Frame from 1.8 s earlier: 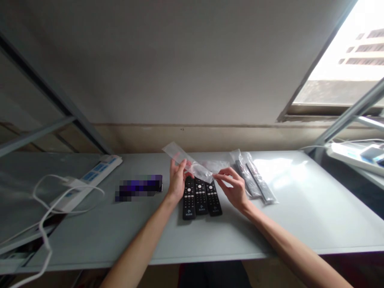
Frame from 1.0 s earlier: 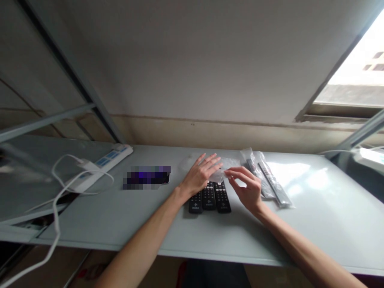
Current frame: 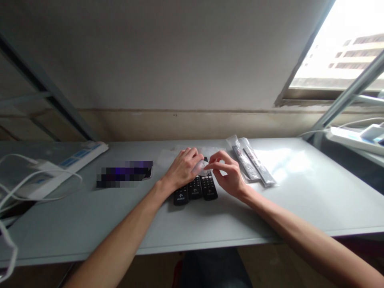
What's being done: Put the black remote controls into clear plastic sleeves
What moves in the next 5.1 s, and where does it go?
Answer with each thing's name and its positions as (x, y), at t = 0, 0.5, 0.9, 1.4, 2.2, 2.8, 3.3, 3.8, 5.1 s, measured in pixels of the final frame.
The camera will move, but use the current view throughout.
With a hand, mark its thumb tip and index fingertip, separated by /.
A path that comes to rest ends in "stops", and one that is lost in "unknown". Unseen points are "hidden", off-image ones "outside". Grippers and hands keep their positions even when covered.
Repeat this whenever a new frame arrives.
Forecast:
black remote control: (208, 183) (208, 183) (208, 183) (208, 183) (208, 183) (208, 183) (212, 171) hidden (208, 154)
clear plastic sleeve: (185, 161) (185, 161) (183, 161) (183, 160) (182, 162) (175, 156) (175, 157) (174, 156) (190, 156)
left hand: (201, 164)/(202, 163) (201, 164)/(203, 161) (201, 161)/(204, 164) (202, 162)/(202, 162) (201, 164)/(202, 164) (194, 157)/(198, 156) (193, 155)/(197, 153) (188, 154)/(191, 153) (199, 161)/(205, 141)
right hand: (215, 165)/(205, 172) (214, 164)/(201, 170) (216, 164)/(204, 170) (212, 165)/(197, 165) (207, 176)/(188, 173) (210, 165)/(209, 168) (212, 172)/(211, 161) unknown

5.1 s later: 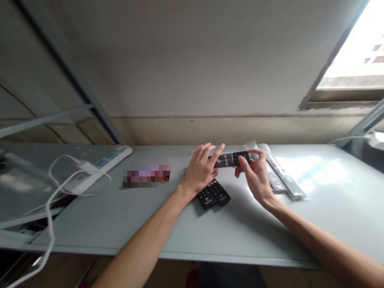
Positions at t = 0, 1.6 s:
black remote control: (228, 160) (255, 158)
clear plastic sleeve: (209, 161) (252, 155)
left hand: (218, 167)/(224, 147) (215, 171)/(213, 175)
right hand: (240, 156)/(248, 154) (248, 157)/(255, 138)

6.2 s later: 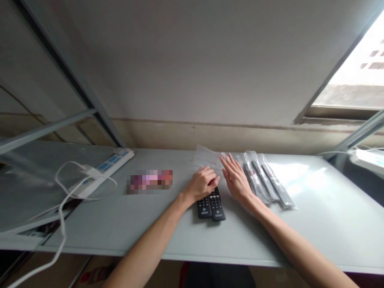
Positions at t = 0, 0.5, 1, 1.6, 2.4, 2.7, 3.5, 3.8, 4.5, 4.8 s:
clear plastic sleeve: (215, 158) (203, 159) (207, 173) (204, 173) (199, 172) (198, 171) (197, 172) (197, 172) (197, 170) (198, 167)
left hand: (218, 179)/(213, 186) (202, 159)/(205, 150) (202, 171)/(218, 163) (209, 174)/(221, 167) (210, 177)/(215, 173) (211, 176)/(215, 174) (213, 177)/(215, 174) (214, 178)/(216, 174) (212, 177)/(216, 175) (199, 172)/(210, 168)
right hand: (224, 171)/(219, 157) (222, 174)/(213, 164) (223, 171)/(223, 183) (221, 174)/(223, 171) (219, 181)/(213, 179) (221, 181)/(214, 181) (221, 181)/(212, 183) (220, 181)/(213, 185) (217, 178)/(221, 170) (225, 175)/(222, 178)

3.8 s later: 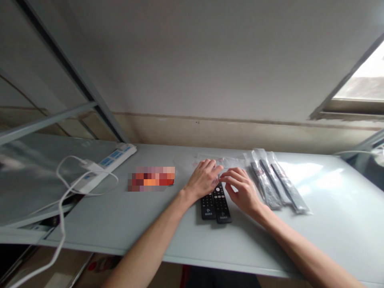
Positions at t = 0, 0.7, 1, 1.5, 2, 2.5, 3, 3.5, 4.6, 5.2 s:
black remote control: (220, 202) (220, 202) (220, 202) (220, 202) (220, 202) (220, 202) (229, 199) hidden (219, 175) (232, 167)
clear plastic sleeve: (202, 170) (201, 168) (202, 164) (197, 167) (198, 171) (197, 172) (195, 171) (195, 168) (201, 175) (211, 168)
left hand: (219, 176)/(221, 172) (217, 176)/(221, 173) (203, 169)/(215, 166) (202, 173)/(214, 164) (213, 175)/(218, 172) (213, 174)/(216, 173) (213, 173)/(216, 169) (213, 170)/(214, 168) (228, 182)/(238, 168) (209, 172)/(214, 162)
right hand: (226, 181)/(218, 184) (223, 177)/(227, 168) (232, 174)/(228, 177) (232, 183)/(220, 176) (224, 188)/(213, 180) (224, 186)/(221, 185) (240, 206)/(236, 188) unknown

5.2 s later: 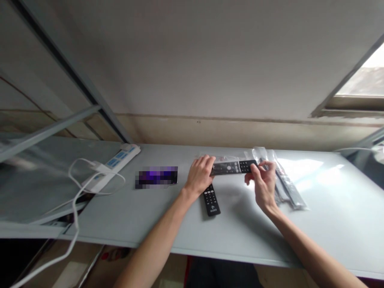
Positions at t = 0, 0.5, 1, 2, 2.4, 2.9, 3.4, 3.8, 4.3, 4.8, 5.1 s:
black remote control: (233, 167) (203, 173) (220, 169) (251, 182) (255, 179) (262, 184) stops
clear plastic sleeve: (213, 168) (203, 173) (223, 168) (250, 175) (253, 175) (260, 181) stops
clear plastic sleeve: (222, 158) (222, 158) (222, 158) (222, 158) (222, 158) (222, 158) (222, 158) (223, 164) (219, 146) (206, 159) (209, 169)
left hand: (210, 171)/(216, 162) (214, 171)/(217, 170) (214, 173)/(219, 164) (217, 174)/(221, 163) (214, 174)/(218, 165) (215, 177)/(218, 166) (221, 181)/(224, 168) (222, 178)/(227, 179) (225, 169)/(222, 154) (200, 161)/(212, 143) (205, 166)/(218, 149)
right hand: (253, 165)/(260, 167) (235, 175)/(227, 171) (255, 164)/(250, 160) (239, 170)/(250, 155) (246, 174)/(244, 157) (257, 179)/(242, 158) (230, 179)/(225, 167) (232, 178)/(227, 165) (235, 177)/(234, 157) (227, 178)/(226, 159) (225, 173)/(228, 165)

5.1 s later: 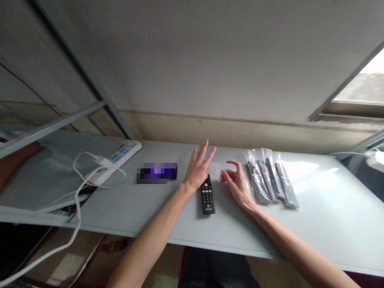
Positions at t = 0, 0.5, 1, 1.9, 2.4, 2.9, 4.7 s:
clear plastic sleeve: (208, 166) (206, 166) (205, 167) (199, 164) (199, 164) (200, 164) (206, 170)
left hand: (204, 165)/(217, 148) (214, 168)/(220, 163) (213, 168)/(223, 160) (218, 171)/(225, 165) (216, 171)/(219, 171) (215, 171)/(218, 170) (220, 172)/(221, 170)
right hand: (223, 171)/(226, 164) (224, 175)/(224, 174) (224, 175)/(219, 176) (224, 177)/(218, 174) (220, 180)/(213, 176) (223, 180)/(214, 177) unknown

